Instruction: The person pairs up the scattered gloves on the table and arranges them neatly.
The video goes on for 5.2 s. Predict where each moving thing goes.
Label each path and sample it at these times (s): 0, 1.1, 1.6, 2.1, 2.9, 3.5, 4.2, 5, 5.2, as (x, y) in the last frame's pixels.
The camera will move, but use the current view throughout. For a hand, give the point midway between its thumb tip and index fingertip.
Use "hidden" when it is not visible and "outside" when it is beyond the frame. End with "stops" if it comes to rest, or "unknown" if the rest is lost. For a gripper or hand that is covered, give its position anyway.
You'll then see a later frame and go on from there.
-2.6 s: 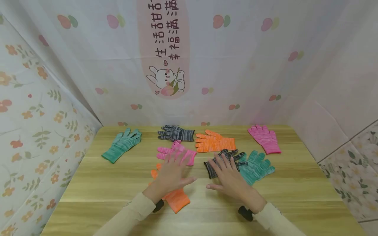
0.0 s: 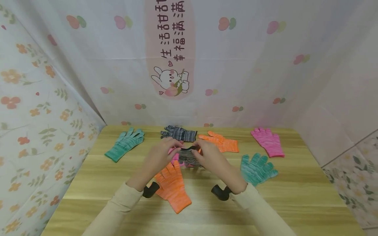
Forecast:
black and gray knit glove: (190, 158) (137, 184) (137, 183) (136, 183) (136, 182) (137, 182) (138, 182) (140, 182) (141, 182)
orange knit glove: (172, 187) (172, 187) (180, 179) (187, 175) stops
left hand: (184, 149) (129, 204) (134, 201) (135, 200) (134, 196) (131, 185) (135, 184) (141, 176) (142, 175)
right hand: (194, 151) (139, 210) (154, 204) (150, 202) (140, 191) (141, 185) (143, 179) unknown

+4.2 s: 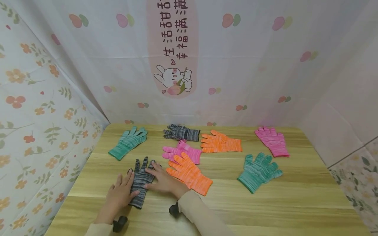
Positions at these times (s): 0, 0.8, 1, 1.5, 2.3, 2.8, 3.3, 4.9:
black and gray knit glove: (141, 181) (144, 181) (144, 181) (145, 180) (140, 176) (140, 174) (141, 173) (138, 175)
left hand: (138, 183) (144, 175) (145, 173) (145, 173) (138, 203) (141, 199) stops

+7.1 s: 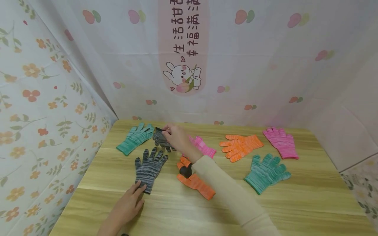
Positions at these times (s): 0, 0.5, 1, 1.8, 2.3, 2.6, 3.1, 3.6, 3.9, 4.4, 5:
black and gray knit glove: (162, 139) (150, 159) (149, 165) (149, 166) stops
left hand: (146, 195) (146, 195) (144, 197) (142, 201) (142, 201) (140, 200) (136, 172) (141, 165) stops
right hand: (163, 132) (140, 169) (146, 183) (147, 189) (148, 190) (149, 192) (149, 193) (150, 191) (146, 188) (147, 191) (150, 190)

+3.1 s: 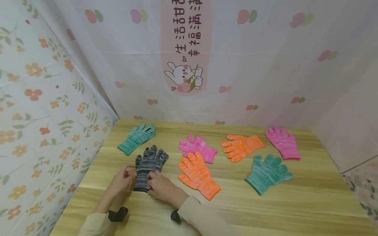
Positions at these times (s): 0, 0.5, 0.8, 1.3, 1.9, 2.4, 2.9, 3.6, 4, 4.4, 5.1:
left hand: (136, 171) (142, 165) (142, 166) (142, 166) (142, 165) (151, 171) (152, 170) (147, 155) (145, 155) (146, 154) (156, 157)
right hand: (150, 192) (150, 190) (147, 188) (148, 191) (150, 189) (153, 185) (161, 172) (161, 173) stops

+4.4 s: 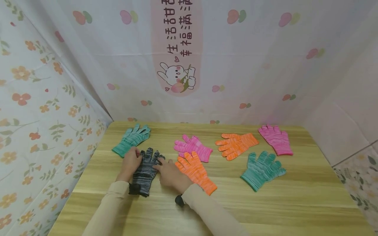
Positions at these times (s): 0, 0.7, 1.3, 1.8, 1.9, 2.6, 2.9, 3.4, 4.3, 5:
left hand: (141, 155) (152, 158) (156, 161) (144, 167) (139, 173) (137, 188) (135, 189) (131, 188) (135, 182) (196, 193)
right hand: (159, 172) (159, 174) (160, 174) (160, 175) (160, 175) (152, 177) (147, 182) (142, 192) (170, 172) (196, 163)

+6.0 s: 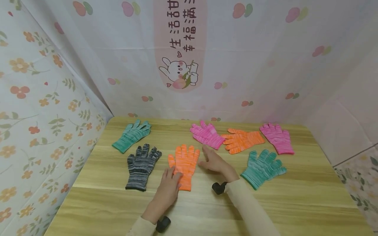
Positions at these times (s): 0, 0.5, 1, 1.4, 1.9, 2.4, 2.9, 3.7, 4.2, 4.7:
left hand: (183, 181) (179, 182) (175, 181) stops
right hand: (202, 154) (188, 175) (185, 177) (185, 177) (188, 174) (219, 158) (256, 147) (260, 146) (259, 149) (259, 135)

